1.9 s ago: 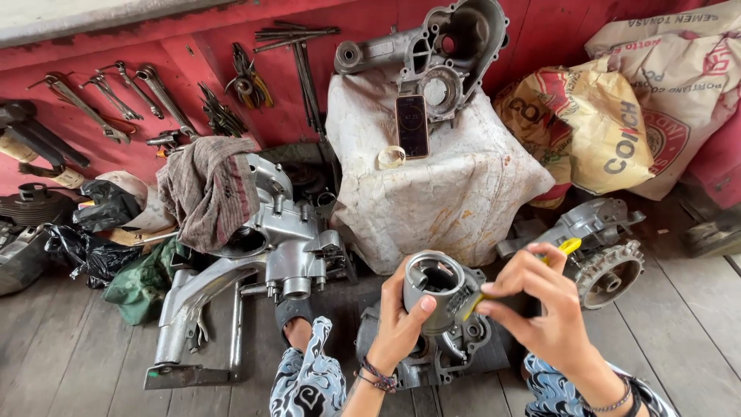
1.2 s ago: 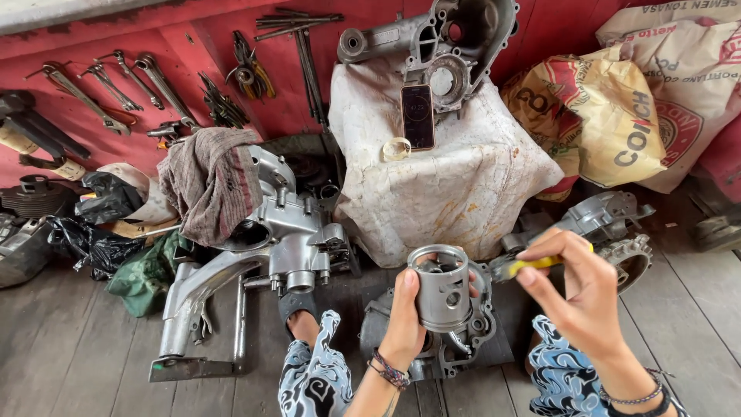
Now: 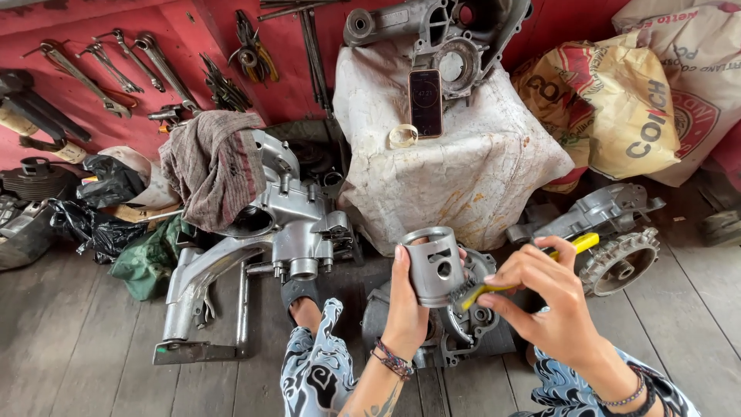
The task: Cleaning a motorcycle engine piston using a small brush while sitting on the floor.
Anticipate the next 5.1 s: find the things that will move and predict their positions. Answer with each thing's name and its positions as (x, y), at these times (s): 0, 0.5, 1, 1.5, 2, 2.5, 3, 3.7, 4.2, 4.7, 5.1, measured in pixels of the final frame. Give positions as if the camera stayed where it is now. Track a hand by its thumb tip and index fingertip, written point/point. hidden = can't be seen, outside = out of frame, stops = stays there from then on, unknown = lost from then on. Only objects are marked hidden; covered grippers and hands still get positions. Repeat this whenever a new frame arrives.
silver metal piston: (435, 266) (425, 258) (425, 267) (431, 268) (428, 268) (421, 276) (439, 275) (433, 269) (432, 271) (439, 273) (442, 266)
small yellow-handled wire brush: (527, 271) (528, 267) (539, 264) (530, 280) (538, 266) (558, 253) (525, 281) (522, 277) (540, 266) (523, 281) (520, 285)
left hand: (397, 245)/(442, 236) (408, 259)/(428, 218) (425, 272)/(427, 225) (434, 275)/(431, 225) (417, 268)/(434, 228) (394, 270)/(436, 241) (408, 255)/(452, 234) (420, 267)/(442, 228) (413, 266)/(442, 229) (407, 261)/(439, 247) (433, 269)/(422, 239)
right hand: (481, 300)/(492, 291) (474, 301)/(486, 294) (486, 298)/(500, 292) (477, 310)/(493, 304) (478, 303)/(491, 298) (540, 260)/(550, 236) (517, 292)/(509, 279) (482, 314)/(497, 300) (487, 296)/(503, 286) (487, 313)/(499, 301) (471, 320)/(488, 306)

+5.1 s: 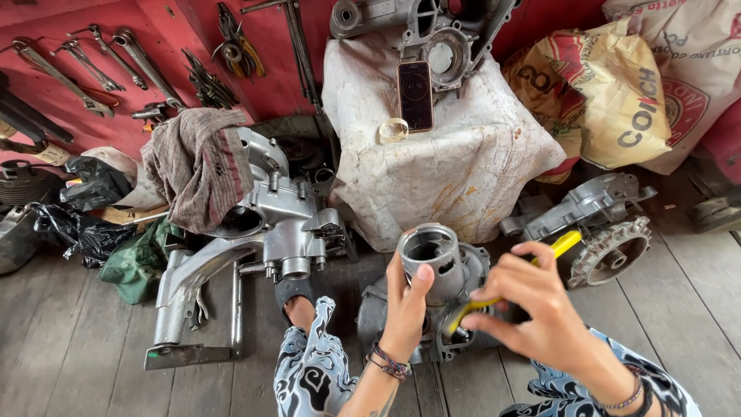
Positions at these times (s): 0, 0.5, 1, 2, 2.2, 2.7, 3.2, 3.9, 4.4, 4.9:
silver metal piston: (433, 264) (434, 265) (444, 275) (443, 291) (436, 288) (446, 293) (442, 288) (446, 291) (443, 286) (455, 281)
small yellow-handled wire brush: (512, 283) (523, 271) (538, 265) (545, 261) (518, 289) (552, 262) (523, 288) (521, 293) (518, 294) (543, 269)
left hand: (424, 268)/(413, 237) (428, 266)/(414, 238) (437, 267)/(431, 241) (424, 266)/(441, 264) (420, 263)/(444, 266) (433, 271)/(437, 262) (428, 270)/(428, 262) (431, 269)/(431, 264) (424, 259)/(450, 261) (443, 264)/(457, 250)
right hand: (462, 320)/(479, 305) (468, 307)/(487, 298) (483, 295)/(499, 282) (491, 297)/(509, 282) (478, 321)/(493, 305) (496, 302)/(514, 288) (481, 322)/(496, 307) (484, 327)/(500, 311) (483, 322)/(495, 306) (510, 289)/(518, 274)

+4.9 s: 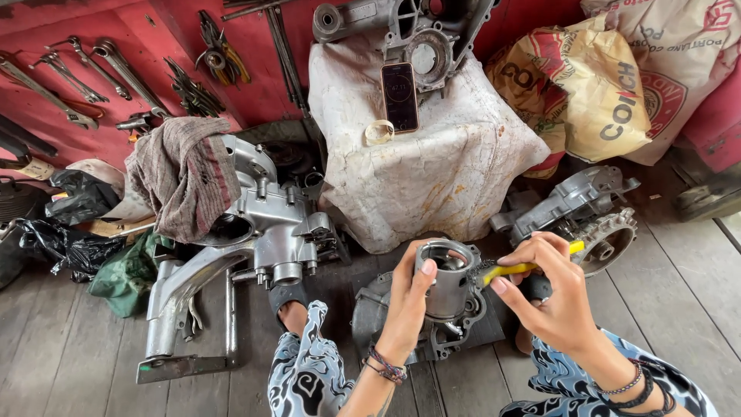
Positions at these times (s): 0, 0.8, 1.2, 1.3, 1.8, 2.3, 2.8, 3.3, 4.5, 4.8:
silver metal piston: (443, 279) (441, 282) (428, 269) (427, 274) (422, 268) (427, 269) (435, 281) stops
small yellow-handled wire brush: (529, 264) (527, 272) (513, 275) (531, 257) (506, 270) (508, 269) (532, 255) stops
left hand: (430, 263)/(445, 248) (447, 284)/(450, 247) (435, 271)/(432, 236) (437, 275)/(430, 237) (429, 267)/(422, 234) (403, 254)/(422, 230) (435, 289)/(436, 242) (419, 265)/(430, 237) (425, 274)/(430, 235) (420, 274)/(430, 237)
right hand: (498, 284)/(505, 270) (484, 303)/(502, 290) (464, 307)/(481, 296) (472, 292)/(489, 280) (455, 303)/(472, 294) (458, 297)/(474, 287) (480, 288)/(495, 273) (480, 280)/(497, 273) stops

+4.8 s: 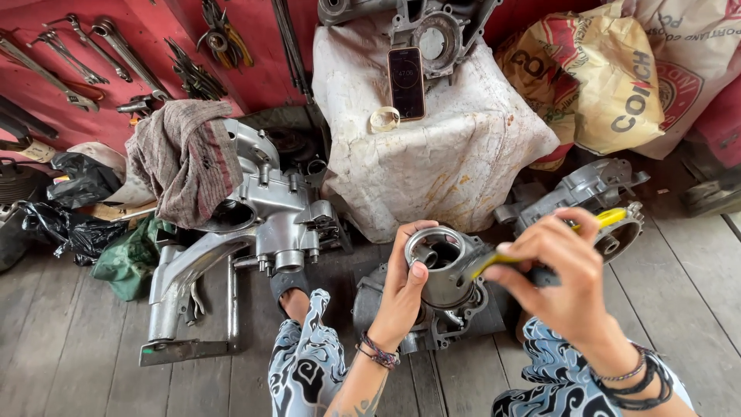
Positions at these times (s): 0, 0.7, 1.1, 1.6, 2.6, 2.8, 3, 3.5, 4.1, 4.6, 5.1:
silver metal piston: (440, 266) (442, 272) (440, 270) (429, 258) (422, 271) (421, 271) (420, 274) (419, 277) (426, 273) (435, 278) (428, 276)
small yellow-handled wire brush: (544, 246) (538, 253) (526, 265) (539, 248) (512, 270) (522, 254) (502, 273) (504, 277) (511, 267) (514, 267) (509, 276)
left hand: (425, 264)/(435, 227) (425, 266)/(437, 230) (426, 265)/(435, 230) (411, 254)/(423, 215) (430, 273)/(419, 235) (434, 273)/(422, 234) (430, 278)/(423, 235) (425, 284)/(424, 235) (437, 286)/(431, 233) (441, 281)/(435, 229) (431, 268)/(425, 223)
right hand: (481, 275)/(500, 266) (477, 283)/(497, 276) (468, 289)/(488, 286) (472, 277)/(485, 269) (460, 309)/(476, 300) (471, 297)/(486, 286) (468, 309)/(483, 295) stops

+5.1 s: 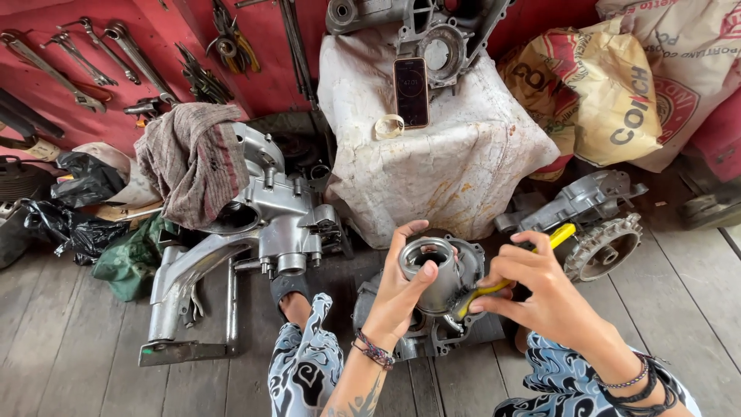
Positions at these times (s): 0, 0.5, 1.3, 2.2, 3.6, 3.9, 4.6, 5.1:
silver metal piston: (432, 275) (444, 281) (439, 274) (432, 273) (422, 277) (441, 288) (440, 286) (438, 293)
small yellow-handled wire brush: (512, 275) (524, 259) (527, 270) (506, 297) (505, 299) (522, 282) (524, 295) (528, 283)
left hand: (435, 266)/(428, 222) (448, 270)/(435, 225) (452, 269)/(452, 241) (415, 237)/(444, 246) (420, 249)/(441, 247) (428, 250)/(447, 250) (431, 248)/(449, 241) (432, 253)/(454, 250)
right hand: (474, 308)/(491, 293) (481, 291)/(496, 276) (483, 287)/(502, 277) (456, 301)/(475, 297) (457, 310)/(477, 303) (472, 289)/(493, 284) (476, 299)/(492, 292) (477, 293)/(497, 288)

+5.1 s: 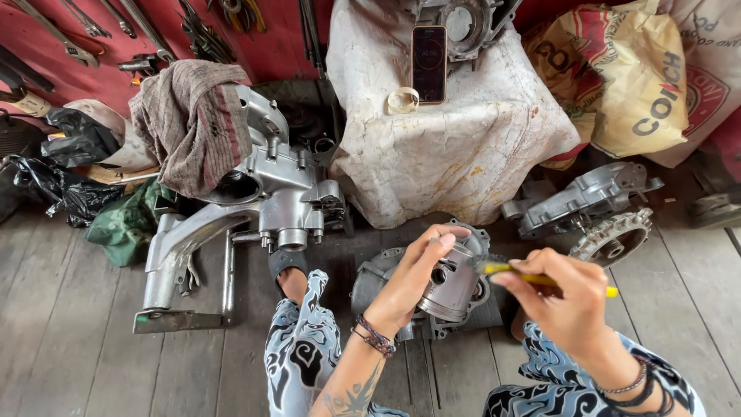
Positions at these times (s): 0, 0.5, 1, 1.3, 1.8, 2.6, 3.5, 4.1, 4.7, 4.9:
silver metal piston: (449, 283) (449, 278) (449, 279) (449, 280) (451, 270) (447, 254) (460, 258) (472, 271) stops
small yellow-handled wire brush: (546, 279) (527, 301) (534, 299) (526, 305) (532, 296) (547, 255) (558, 257) (563, 258) (573, 253) (591, 240)
left hand: (446, 241)/(469, 239) (444, 239)/(464, 234) (447, 240)/(467, 234) (448, 240)/(468, 241) (456, 245)/(462, 232) (461, 252)/(449, 217) (468, 266)/(466, 222) (475, 287)/(480, 233) stops
right hand: (491, 286)/(513, 282) (476, 304)/(498, 299) (481, 305)/(503, 298) (477, 309)/(498, 304) (481, 298)/(501, 291) (492, 292)/(510, 279) (513, 295)/(531, 278) (507, 301)/(536, 281) (507, 295)/(537, 278) (516, 276)/(547, 262)

